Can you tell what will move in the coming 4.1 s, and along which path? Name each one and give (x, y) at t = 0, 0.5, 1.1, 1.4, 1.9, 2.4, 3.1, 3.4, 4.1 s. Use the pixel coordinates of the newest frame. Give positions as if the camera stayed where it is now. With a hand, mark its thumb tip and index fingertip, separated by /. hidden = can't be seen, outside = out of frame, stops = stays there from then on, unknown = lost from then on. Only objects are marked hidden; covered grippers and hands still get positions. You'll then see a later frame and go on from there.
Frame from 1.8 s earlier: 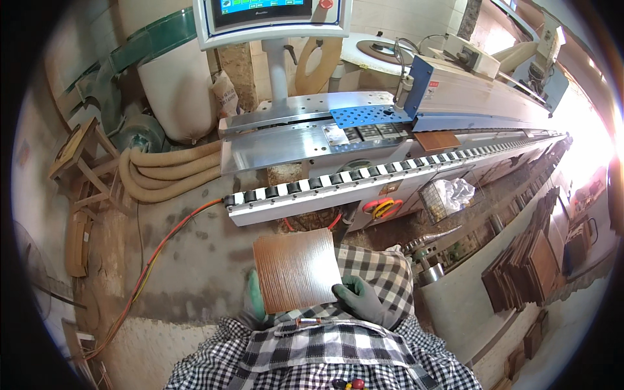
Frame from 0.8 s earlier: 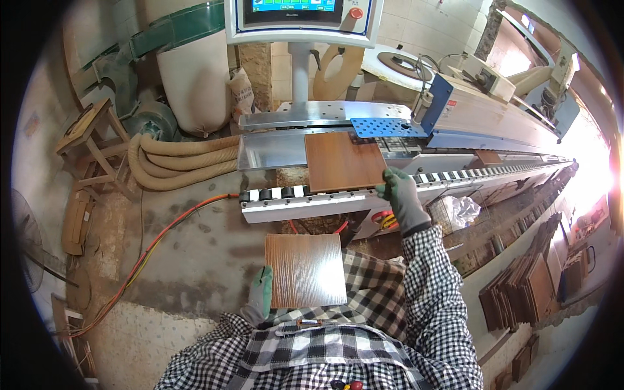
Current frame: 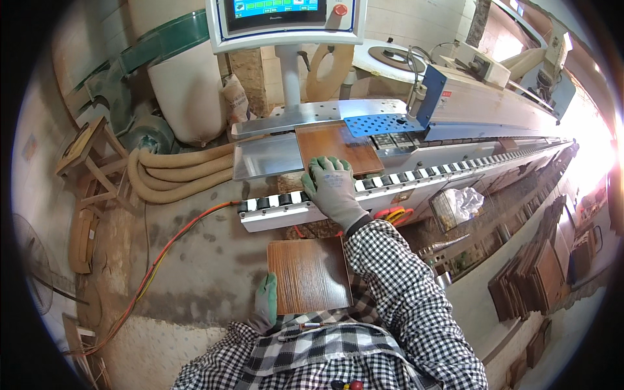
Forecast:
square brown wood-grain panel: (337, 149) (353, 150) (401, 150) (417, 150) (481, 152) stops
square brown wood-grain panel: (309, 275) (310, 276) (315, 275) (312, 276) (310, 275) (320, 283) (328, 156) (317, 155) (331, 152)
right hand: (306, 180)/(313, 165) (309, 179)/(319, 162) (353, 170)/(363, 160) (382, 164)/(392, 157) (355, 276)/(356, 269) (361, 287)/(354, 285) (372, 160)/(367, 159) (355, 161)/(362, 146) (301, 178)/(306, 166)

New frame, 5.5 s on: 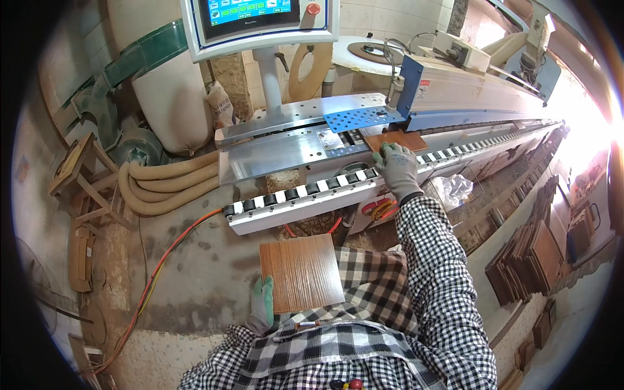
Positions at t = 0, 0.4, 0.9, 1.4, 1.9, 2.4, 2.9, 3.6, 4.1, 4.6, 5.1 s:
square brown wood-grain panel: (393, 141) (450, 137) (450, 137) (450, 137) (450, 137) (450, 137) hidden hidden hidden hidden hidden
square brown wood-grain panel: (301, 273) (297, 273) (318, 273) (306, 170) (281, 152) (299, 146) (323, 143) (374, 141) (455, 137) stops
square brown wood-grain panel: hidden hidden (274, 279) (300, 275) (298, 274) (300, 273) (301, 273) (302, 273) (299, 273) (307, 275) (332, 200)
right hand: (376, 155)/(384, 150) (345, 281)/(345, 278) (371, 278)/(360, 276) (365, 167)/(360, 167) (330, 162)/(333, 152) (283, 180)/(294, 165) (295, 176)/(304, 161) (350, 162)/(361, 150) (368, 203)/(369, 206) (343, 290)/(340, 290) (387, 209)/(378, 207)

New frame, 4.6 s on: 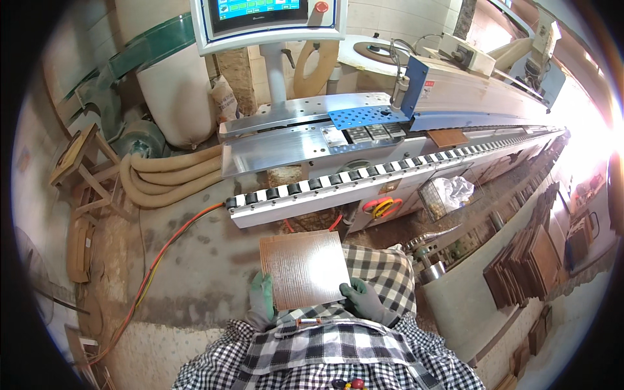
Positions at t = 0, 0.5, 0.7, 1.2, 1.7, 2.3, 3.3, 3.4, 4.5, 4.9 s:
square brown wood-grain panel: (306, 270) (333, 195) (321, 160) (301, 144) (311, 141) (334, 139) (419, 138) (419, 138) (419, 138) hidden
square brown wood-grain panel: hidden (301, 269) (300, 266) (300, 268) (299, 268) (299, 267) (296, 266) (299, 267) (311, 154) (309, 146)
left hand: (269, 276)/(276, 270) (272, 279)/(274, 271) (273, 281)/(273, 270) (273, 278)/(274, 270) (270, 277)/(271, 270) (269, 277)/(272, 271) (270, 277)/(273, 272) (271, 276)/(275, 271) (289, 183)/(286, 163) (279, 170)/(276, 149)
right hand: (341, 287)/(338, 287) (388, 206)/(378, 205) (365, 163)/(361, 163) (325, 156)/(329, 141) (285, 174)/(291, 164) (306, 168)/(314, 157) (369, 185)/(371, 188) (340, 255)/(341, 251) (407, 219)/(396, 212) (396, 289)/(391, 290)

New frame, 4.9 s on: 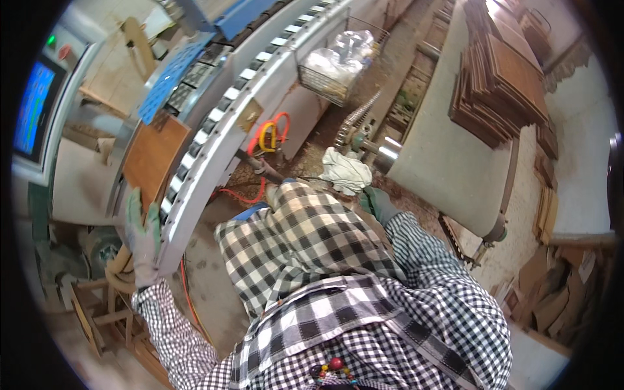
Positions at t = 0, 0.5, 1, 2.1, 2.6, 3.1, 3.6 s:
square brown wood-grain panel: (156, 158) (148, 168) (146, 167) (145, 171) (150, 171) (172, 134) (214, 78)
left hand: (152, 205)/(138, 190) (142, 218)/(131, 203) (140, 221)/(130, 207) (140, 220)/(129, 207) (148, 221)/(135, 204) (176, 173)/(158, 161) (212, 108)/(193, 101)
right hand: (365, 187)/(361, 191) (335, 163)/(330, 167) (334, 165)/(329, 169) (338, 163)/(331, 169) (345, 169)/(339, 176) (390, 204)/(385, 205) (434, 198)/(416, 192)

